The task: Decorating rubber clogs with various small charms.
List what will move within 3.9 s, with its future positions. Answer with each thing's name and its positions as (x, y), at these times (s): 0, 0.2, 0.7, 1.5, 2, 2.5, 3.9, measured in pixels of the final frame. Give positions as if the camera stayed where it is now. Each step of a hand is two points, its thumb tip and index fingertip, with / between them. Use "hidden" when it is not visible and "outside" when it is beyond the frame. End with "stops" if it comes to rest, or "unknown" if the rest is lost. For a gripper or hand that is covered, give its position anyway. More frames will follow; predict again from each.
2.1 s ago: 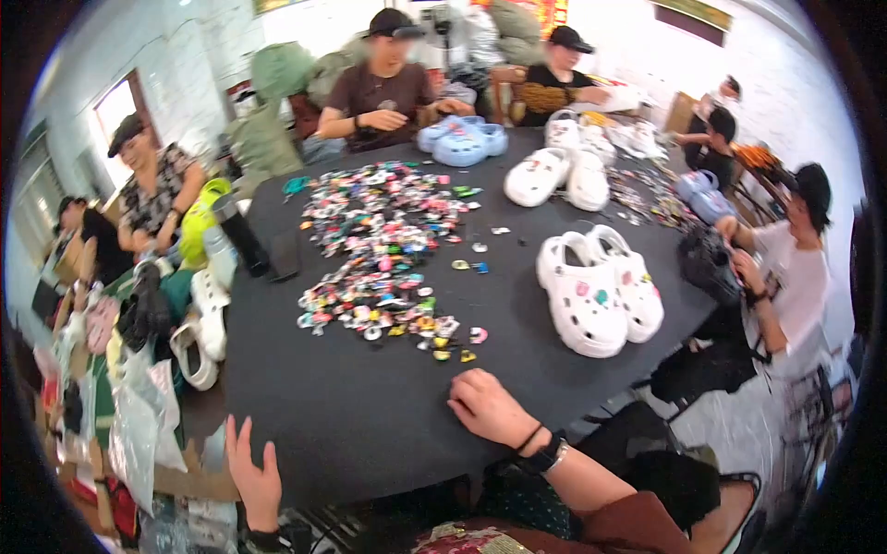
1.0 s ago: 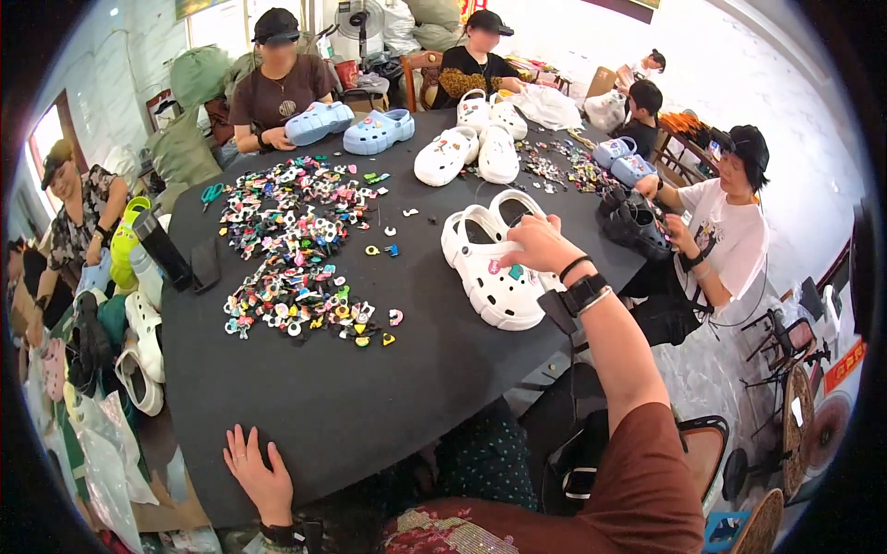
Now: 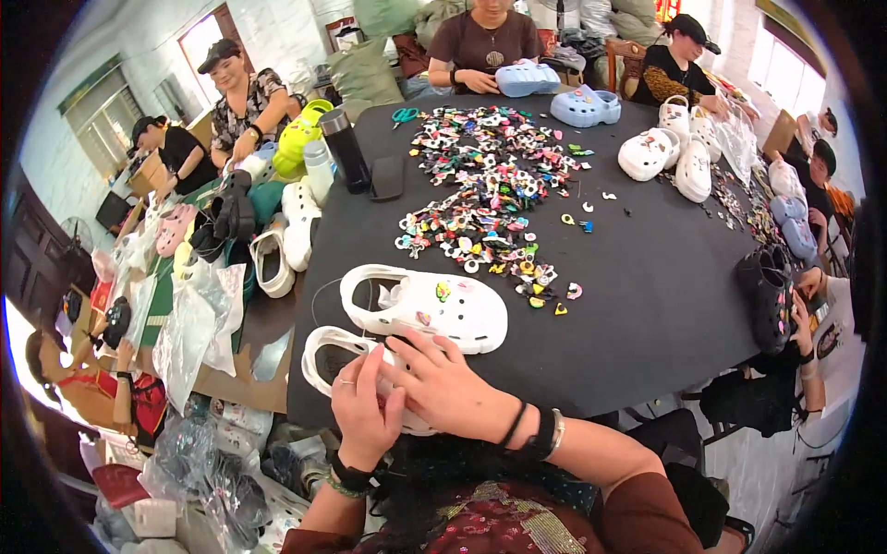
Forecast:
white clog with teal shirt charm: (363, 377) (394, 382) (419, 374) (431, 375) (434, 382) (437, 382) (425, 384)
small yellow and black charm: (536, 302) (536, 302) (536, 302) (536, 302) (536, 302) (542, 304) (446, 370)
left hand: (388, 382)/(374, 348) (391, 365)/(372, 332) (415, 352)/(404, 319) (435, 346)/(440, 346) (414, 369)/(423, 367) (424, 371)/(435, 364) (427, 368)/(438, 362)
right hand: (406, 401)/(385, 364) (449, 410)/(439, 359) (474, 416)/(463, 358) (509, 369)/(519, 327) (542, 310)/(547, 295) (543, 316)/(546, 305) (469, 364)/(460, 356)

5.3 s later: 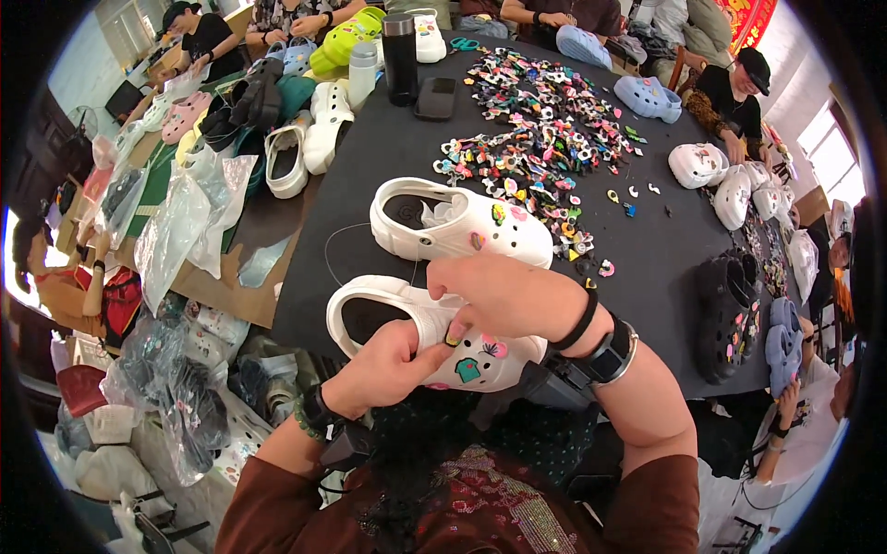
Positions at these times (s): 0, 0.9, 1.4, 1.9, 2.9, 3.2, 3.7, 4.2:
white clog with teal shirt charm: (441, 339) (472, 316) stops
small yellow and black charm: (452, 339) (474, 274) stops
left hand: (450, 351)/(466, 339) (406, 266)/(411, 261) (457, 177)/(444, 211) (487, 225)/(466, 224) (475, 224)/(454, 228) stops
right hand: (458, 334)/(449, 299) (559, 322)/(569, 308) (566, 333)/(577, 324) (584, 284)/(595, 280) (577, 202)/(592, 198) (562, 199)/(564, 195) (596, 220)/(601, 216) (572, 216)/(576, 210)

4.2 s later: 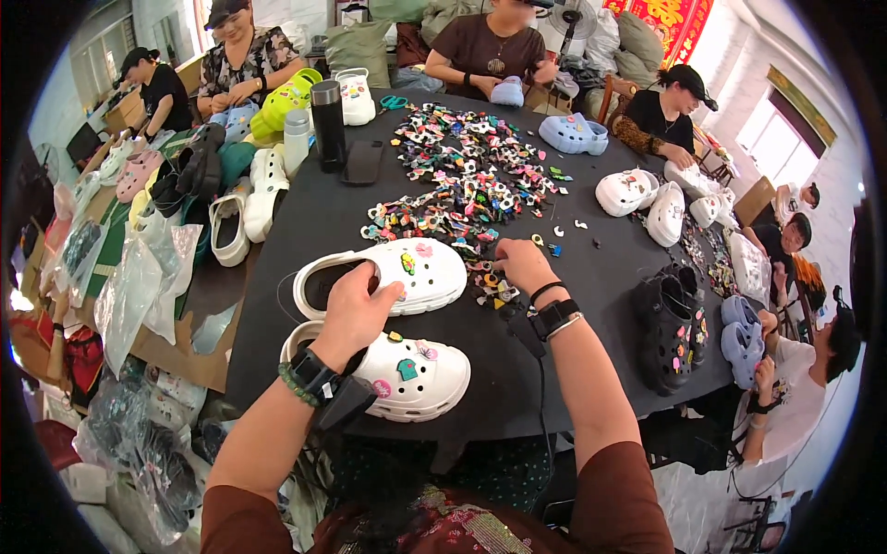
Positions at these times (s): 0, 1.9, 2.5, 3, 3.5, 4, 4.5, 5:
right hand: (498, 264)/(501, 257) (436, 289)/(437, 283) (442, 288)/(441, 255) (434, 298)/(424, 237) (440, 289)/(446, 278) (445, 290)/(448, 281) (438, 301)/(442, 245) (432, 289)/(436, 241)

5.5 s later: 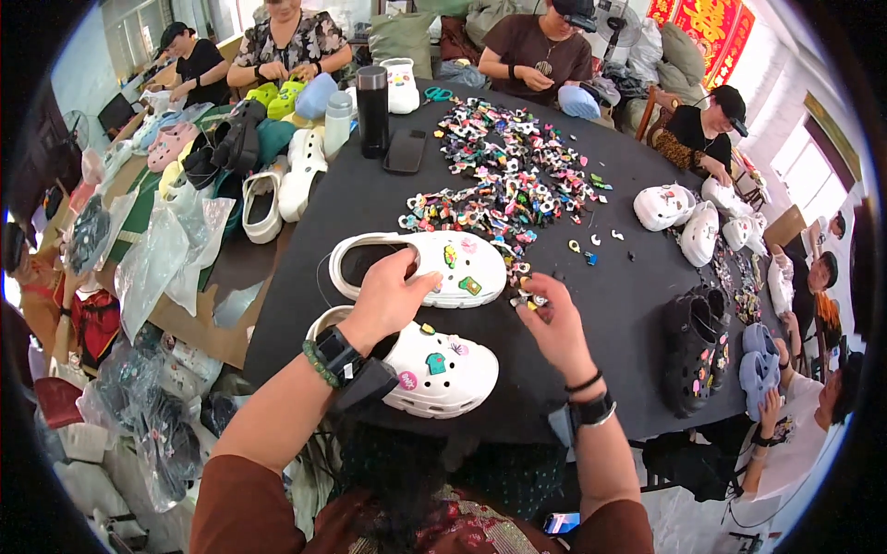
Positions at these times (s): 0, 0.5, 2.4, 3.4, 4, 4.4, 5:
white clog with teal shirt charm: (423, 367) (423, 367) (286, 126) (197, 135) stops
white clog with pink flower charm: (423, 269) (427, 270) (286, 181) (291, 108) stops
black clog with white flower charm: (718, 335) (718, 335) (718, 335) (718, 335) (718, 335) (718, 335) (718, 311)
left hand: (437, 278)/(416, 276) (430, 287)/(401, 286) (244, 162)/(229, 163) (261, 131)/(247, 117) (340, 328)/(336, 299) (394, 356)/(390, 328) (401, 357)/(396, 330)
right hand: (519, 312)/(527, 288) (523, 353)/(526, 342) (528, 360)/(529, 350) (526, 365)/(526, 356) (511, 355)/(514, 341) (681, 319)/(693, 305) (688, 331)/(697, 330)

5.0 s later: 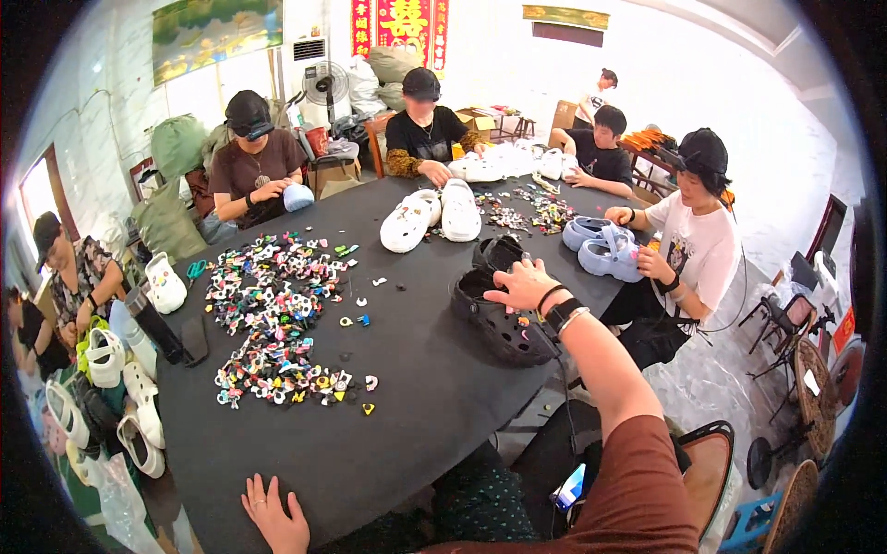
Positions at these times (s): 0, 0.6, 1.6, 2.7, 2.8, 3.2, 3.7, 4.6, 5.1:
black clog with yellow lettering charm: (499, 321) (500, 324) (281, 499) (304, 485) (305, 487) (304, 490) (302, 497) (292, 494) (299, 492)
black clog with white flower charm: (504, 258) (511, 263) (218, 457) (241, 449) stops
left hand: (290, 495)/(273, 479) (293, 500)/(277, 484) (232, 521)/(209, 505) (280, 467)/(302, 477) (284, 467)/(306, 473) (300, 486)/(309, 485) (312, 508)/(322, 498) (308, 499)/(321, 494) (306, 496)/(314, 491)
right hand: (487, 298)/(501, 286) (530, 332)/(517, 304) (301, 482)/(276, 478) (360, 495)/(344, 435) (360, 497)/(339, 440) (347, 502)/(328, 446) (337, 509)/(325, 481) (313, 471)/(309, 464) (333, 469)/(324, 448)

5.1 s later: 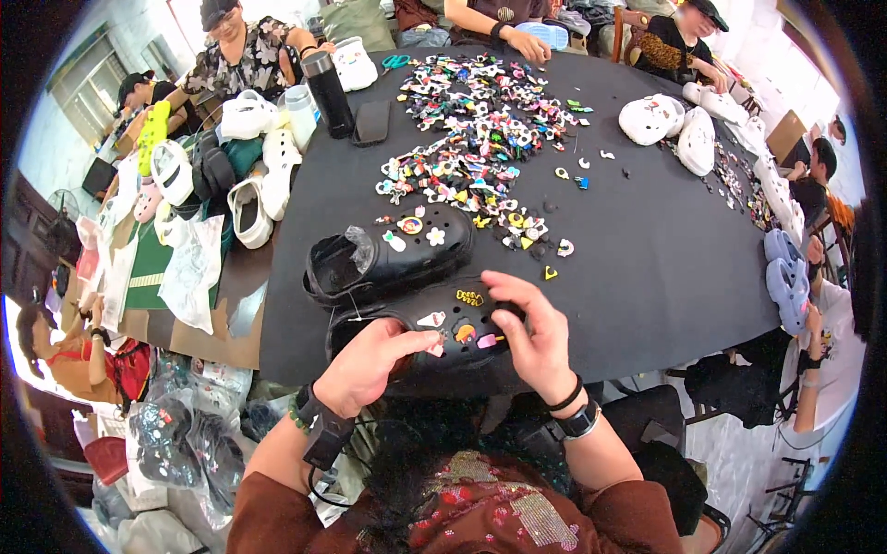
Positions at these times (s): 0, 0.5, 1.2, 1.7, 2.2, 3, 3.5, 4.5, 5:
black clog with yellow lettering charm: (430, 330) (427, 331) (417, 332) (407, 318) (414, 311) stops
left hand: (437, 338)/(444, 334) (436, 355)/(445, 338) (434, 345)/(443, 334) (419, 324)/(419, 327) (407, 304)/(406, 316) unknown
right hand: (487, 322)/(494, 295) (469, 324)/(468, 289) (463, 296)/(465, 288) (468, 294)/(460, 275) (465, 281)/(460, 266) (477, 275)/(469, 263) (482, 274)/(473, 264) stops

